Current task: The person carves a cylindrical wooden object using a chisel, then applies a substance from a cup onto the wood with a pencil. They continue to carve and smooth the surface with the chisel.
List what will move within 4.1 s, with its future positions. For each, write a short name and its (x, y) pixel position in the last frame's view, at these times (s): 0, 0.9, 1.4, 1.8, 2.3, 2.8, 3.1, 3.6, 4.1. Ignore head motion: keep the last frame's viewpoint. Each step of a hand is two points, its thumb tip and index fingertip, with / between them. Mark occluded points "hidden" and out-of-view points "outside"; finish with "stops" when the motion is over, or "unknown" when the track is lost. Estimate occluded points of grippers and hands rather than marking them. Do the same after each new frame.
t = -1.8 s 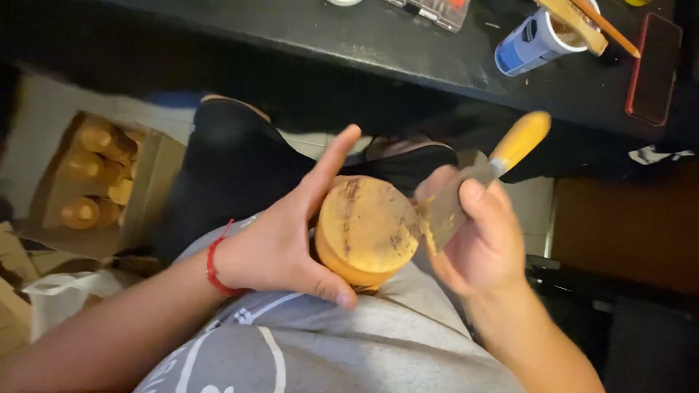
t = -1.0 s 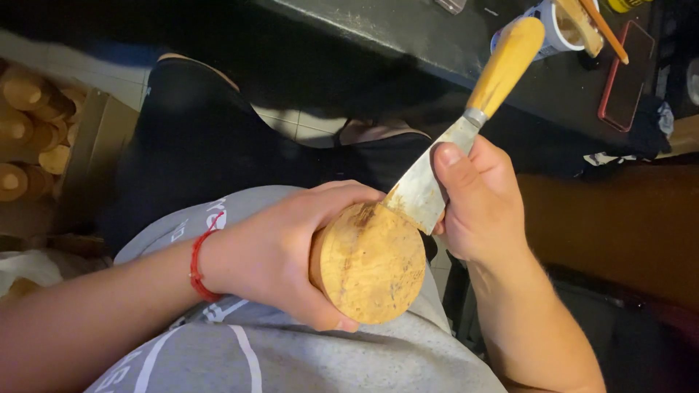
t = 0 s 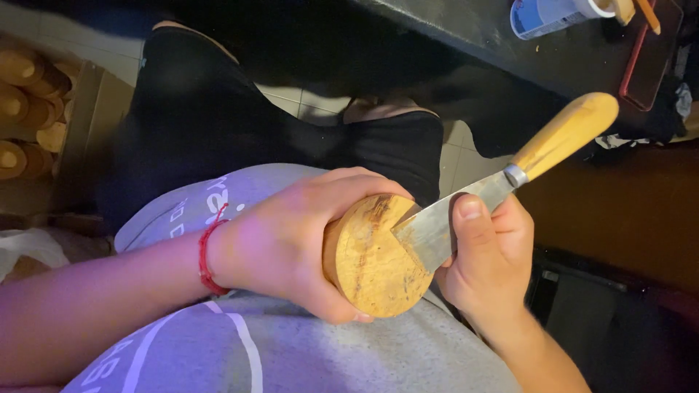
wooden cup with dark-streaked base: (379, 257) (386, 239) (393, 248) (377, 244) (378, 259) (371, 245) (370, 207) (367, 226) (367, 214)
putty knife with wooden handle: (505, 182) (507, 227) (558, 142) (500, 125) (470, 137) (457, 137) (497, 158) (575, 177) (447, 124)
left hand: (369, 314)/(408, 214) (391, 295)/(394, 176) (386, 314)/(411, 186) (374, 306)/(396, 181) (367, 318)/(393, 198) (366, 309)/(413, 165) (370, 227)/(384, 128) (377, 267)/(411, 168) (327, 270)/(353, 103)
right hand: (467, 198)/(463, 228) (476, 238)/(455, 276) (524, 168)/(495, 192) (451, 143)/(413, 144) (445, 164)/(407, 153) (433, 168)/(371, 136) (487, 163)/(421, 107) (568, 177)/(536, 227) (449, 124)/(437, 168)

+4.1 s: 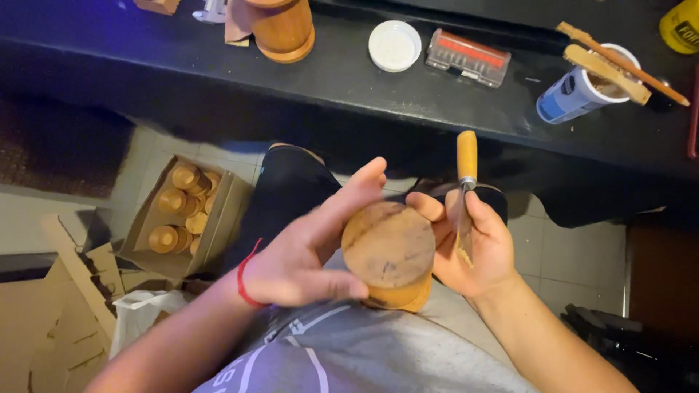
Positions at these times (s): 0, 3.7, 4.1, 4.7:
wooden cup with dark-streaked base: (390, 254) outside outside outside
putty knife with wooden handle: (466, 194) hidden hidden (487, 140)
left hand: (363, 291)/(379, 185) outside outside (240, 37)/outside

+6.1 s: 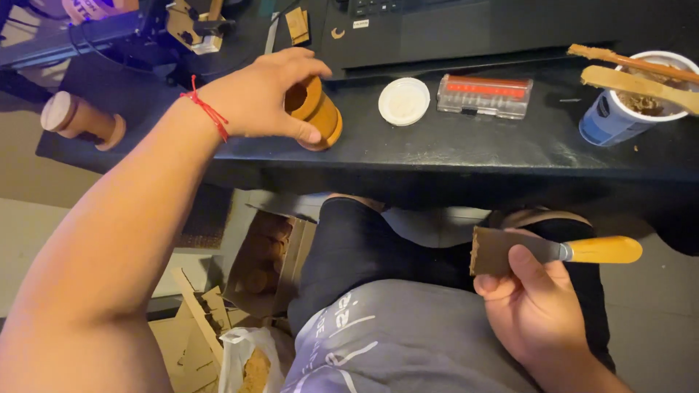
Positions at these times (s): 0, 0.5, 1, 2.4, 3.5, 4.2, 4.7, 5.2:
wooden cup with speckled base: (312, 111) (351, 180) (370, 197) (381, 224) (437, 271) (427, 260) (419, 253) (420, 257)
putty knife with wooden handle: (555, 252) (577, 227) (527, 221) (528, 206) (597, 309) (540, 377) (500, 366) (489, 366)
left hand: (309, 142)/(328, 81) (320, 197)/(319, 148) (325, 217)/(344, 181) (356, 278)/(378, 206) (449, 311)/(421, 224) (444, 286)/(402, 221) (433, 260)/(394, 217) (433, 265)/(394, 219)
right hand: (514, 250)/(508, 236) (538, 229)/(545, 208) (497, 225)/(493, 206) (497, 207)/(486, 185) (572, 292)/(562, 266) (514, 338)/(528, 327) (485, 312)/(483, 304) (489, 325)/(478, 317)

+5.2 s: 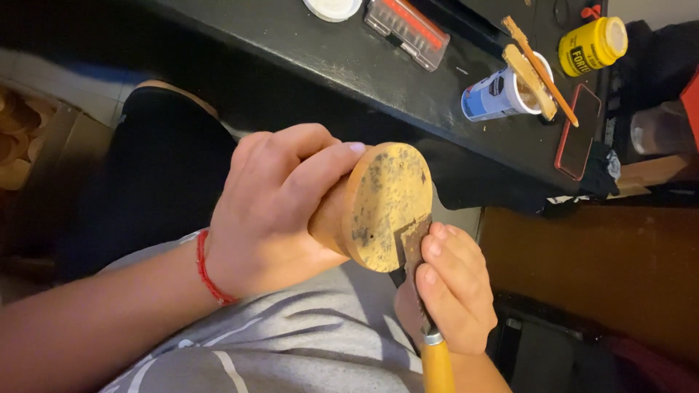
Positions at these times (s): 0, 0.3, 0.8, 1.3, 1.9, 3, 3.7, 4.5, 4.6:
wooden cup with speckled base: (375, 206) (370, 211) (369, 217) (368, 226) (367, 219) (361, 220) (361, 215) (365, 221) (363, 225)
putty knife with wooden handle: (427, 322) (422, 320) (450, 327) (448, 341) (530, 242) (526, 225) (418, 341) (541, 235) (513, 197)
left hand: (374, 215)/(358, 152) (371, 218)/(353, 157) (373, 246)/(353, 162) (376, 262)/(352, 169) (373, 247)/(351, 162) (366, 235)/(346, 165) (370, 237)/(339, 156) (371, 243)/(348, 163) (369, 246)/(345, 164)
right hand: (425, 280)/(421, 273) (414, 276)/(413, 274) (426, 288)/(424, 288) (418, 298)/(418, 300) (481, 246)/(477, 230) (456, 223)/(459, 222) (405, 297)/(406, 294) (465, 246)/(461, 232) (455, 224)/(449, 216)

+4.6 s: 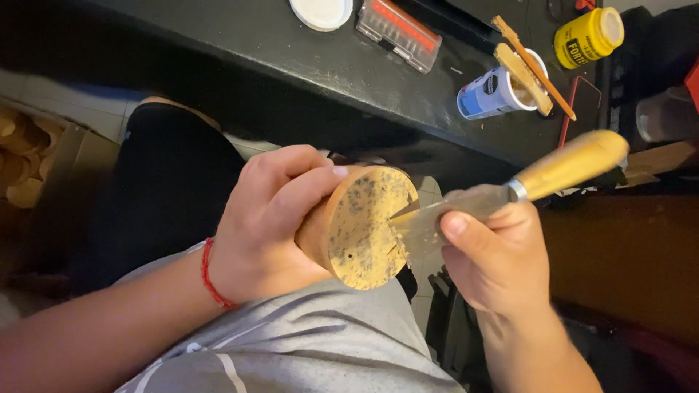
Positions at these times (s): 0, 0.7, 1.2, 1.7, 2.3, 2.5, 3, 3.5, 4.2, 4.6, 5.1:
wooden cup with speckled base: (360, 227) (341, 197) (218, 32) outside outside outside outside stops
putty knife with wooden handle: (506, 194) (480, 161) (409, 119) (393, 75) stops
orange pencil: (535, 68) (535, 68) (535, 68) (535, 68) (526, 59) (522, 71) (616, 50) (516, 79) (543, 145) (677, 69) (645, 17)
flat wooden stir stick: (523, 79) (523, 79) (523, 79) (523, 79) (523, 79) (523, 79) (523, 79) (530, 78) (548, 123) (658, 53) (640, 8)
left hand: (368, 248)/(338, 169) (349, 240)/(319, 146) (281, 97)/outside (272, 20)/outside (250, 26)/outside (250, 22)/outside (241, 16)/outside (483, 121)/(493, 99) (526, 115)/(541, 55) (530, 107)/(536, 75) (521, 110)/(530, 72)
right hand: (451, 223)/(445, 215) (465, 167)/(433, 187) (403, 115)/(382, 132) (377, 75)/(349, 90) (569, 63)/(559, 64) (557, 78)/(555, 71) (656, 69)/(662, 62) (554, 97)/(557, 84) (552, 146)/(550, 139) (641, 84)/(646, 84) (639, 24)/(640, 30)

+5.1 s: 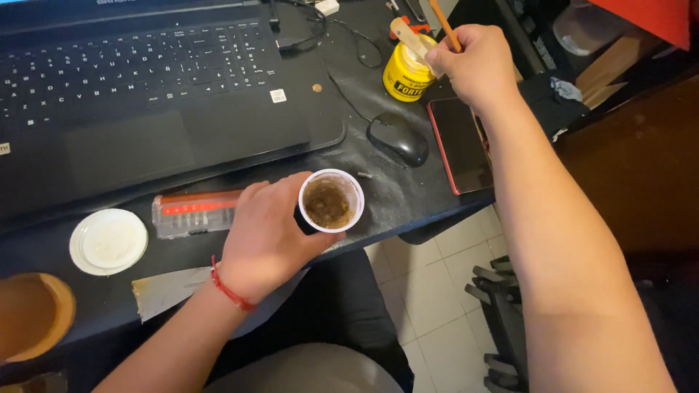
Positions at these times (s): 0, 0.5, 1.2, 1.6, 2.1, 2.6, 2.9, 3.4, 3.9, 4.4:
wooden cup with speckled base: (29, 318) (29, 318) (29, 318) (29, 318) (29, 318) (29, 318) (29, 318) (29, 318) (29, 318) (26, 287)
orange pencil: (446, 26) (429, 206) (388, 233) (390, 228) (385, 242) (407, 221) (422, 221) (464, 178) (141, 283) (91, 283)
flat wooden stir stick: (416, 45) (425, 55) stops
blue and white plastic cup: (328, 203) (350, 221) (352, 235) (353, 230) (356, 233) (346, 211) (341, 202) (341, 194) (318, 208) (318, 208)
left hand: (342, 232)/(329, 191) (344, 226)/(329, 201) (332, 220)/(316, 229) (333, 223)/(318, 222) (338, 222)/(322, 223) (344, 235)/(325, 200) (347, 239)/(323, 191) (351, 238)/(314, 195) outside (16, 368)/outside
right hand: (431, 51)/(436, 56) (477, 222)/(455, 195) (434, 248)/(432, 251) (427, 231)/(434, 240) (412, 247)/(415, 253) (447, 236)/(447, 230) (451, 244)/(448, 237) (491, 216)/(478, 195) (159, 314)/(117, 310) (71, 324)/(38, 314)

